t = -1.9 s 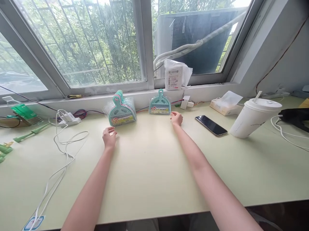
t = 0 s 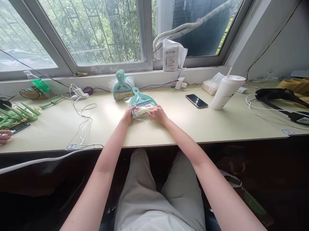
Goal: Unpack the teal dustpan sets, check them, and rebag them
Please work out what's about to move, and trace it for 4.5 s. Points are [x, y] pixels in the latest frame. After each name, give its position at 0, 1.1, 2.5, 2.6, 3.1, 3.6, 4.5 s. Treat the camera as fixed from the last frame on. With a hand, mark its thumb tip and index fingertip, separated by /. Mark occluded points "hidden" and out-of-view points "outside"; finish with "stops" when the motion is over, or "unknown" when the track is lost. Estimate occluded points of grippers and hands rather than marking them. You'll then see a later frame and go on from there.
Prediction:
teal dustpan: [143, 104] [149, 106] [148, 112] [148, 112] [149, 114] [146, 114] [152, 116]
small teal hand brush: [142, 102] [148, 105] [148, 110] [147, 110] [161, 102] [169, 112] [161, 116]
clear plastic bag: [141, 106] [141, 102] [111, 111] stops
colorful paper label card: [144, 110] [154, 106] [169, 109] stops
left hand: [137, 106]/[137, 103] [127, 103]/[131, 105] [141, 104]/[141, 109] [143, 105]/[144, 108] [142, 106]/[143, 109] [135, 109]/[137, 110] [144, 112]/[144, 117]
right hand: [148, 112]/[150, 117] [157, 107]/[159, 103] [159, 102]/[157, 106] [152, 106]/[152, 108] [163, 97]/[157, 100] [171, 105]/[172, 106] [155, 112]/[157, 110]

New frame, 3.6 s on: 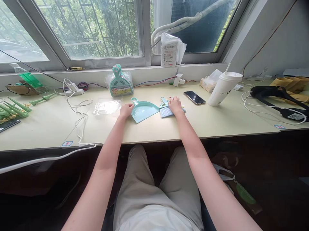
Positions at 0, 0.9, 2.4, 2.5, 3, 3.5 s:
teal dustpan: [143, 111] [150, 112] [156, 114] [156, 114] [153, 108] [135, 97]
small teal hand brush: [167, 108] [159, 113] [155, 112] [155, 111] [152, 107] [134, 97]
colorful paper label card: [169, 102] [169, 102] [169, 102] [169, 102] [169, 102] [157, 105]
left hand: [133, 105]/[134, 107] [142, 108]/[141, 114] [142, 111]/[145, 113] [142, 109]/[146, 109] [147, 108]/[151, 105] [124, 97]/[127, 96]
right hand: [169, 102]/[169, 102] [153, 108]/[155, 107] [149, 111]/[150, 111] [148, 110]/[149, 110] [154, 97]/[154, 99] [166, 107]/[159, 106]

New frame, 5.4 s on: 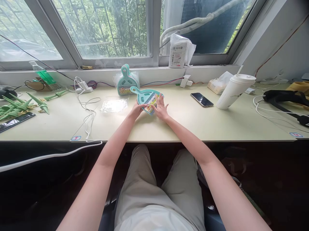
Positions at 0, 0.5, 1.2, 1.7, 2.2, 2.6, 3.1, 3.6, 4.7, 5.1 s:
teal dustpan: [149, 100] [151, 100] [155, 100] [155, 102] [155, 105] [150, 103] [150, 101] [154, 96] stops
small teal hand brush: [148, 99] [150, 98] [154, 98] [154, 101] [154, 104] [150, 102] [149, 101] [153, 96] stops
clear plastic bag: [114, 105] [114, 105] [115, 104] [129, 98] [130, 97] [139, 90] [136, 86] [137, 86] [144, 91] [146, 89]
colorful paper label card: [152, 103] [154, 103] [158, 102] [158, 103] [159, 105] [155, 103] [154, 103] [156, 99] stops
left hand: [148, 105]/[145, 98] [148, 103]/[147, 98] [132, 104]/[133, 105] [136, 105]/[135, 102] [131, 104]/[132, 104] [138, 99]/[138, 96] [136, 94]/[135, 93] [144, 99]/[147, 99] [150, 104]/[149, 97] [152, 104]/[152, 99]
right hand: [152, 103]/[156, 94] [157, 103]/[157, 101] [161, 102]/[162, 100] [161, 103]/[161, 101] [161, 106]/[160, 103] [158, 103]/[158, 100] [156, 102]/[157, 100] [159, 99]/[160, 98] [158, 101]/[162, 97] [158, 99]/[159, 98]

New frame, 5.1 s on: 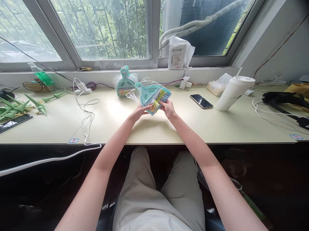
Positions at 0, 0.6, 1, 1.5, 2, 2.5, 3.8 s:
teal dustpan: [154, 97] [153, 96] [156, 95] [159, 95] [158, 92] [158, 93] [145, 98]
small teal hand brush: [153, 96] [152, 94] [155, 93] [157, 93] [157, 91] [157, 91] [144, 96]
clear plastic bag: [145, 91] [146, 90] [152, 88] [155, 87] [157, 89] [157, 93] [144, 98]
colorful paper label card: [158, 101] [156, 102] [158, 103] [160, 103] [160, 98] [160, 98] [147, 102]
left hand: [151, 106]/[152, 101] [149, 104]/[146, 96] [153, 104]/[148, 93] [154, 104]/[148, 93] unknown
right hand: [157, 100]/[159, 99] [158, 103]/[158, 100] [165, 97]/[163, 98] [167, 96]/[164, 97] [161, 98]/[164, 97] [161, 99]/[164, 96] [162, 102]/[160, 102]

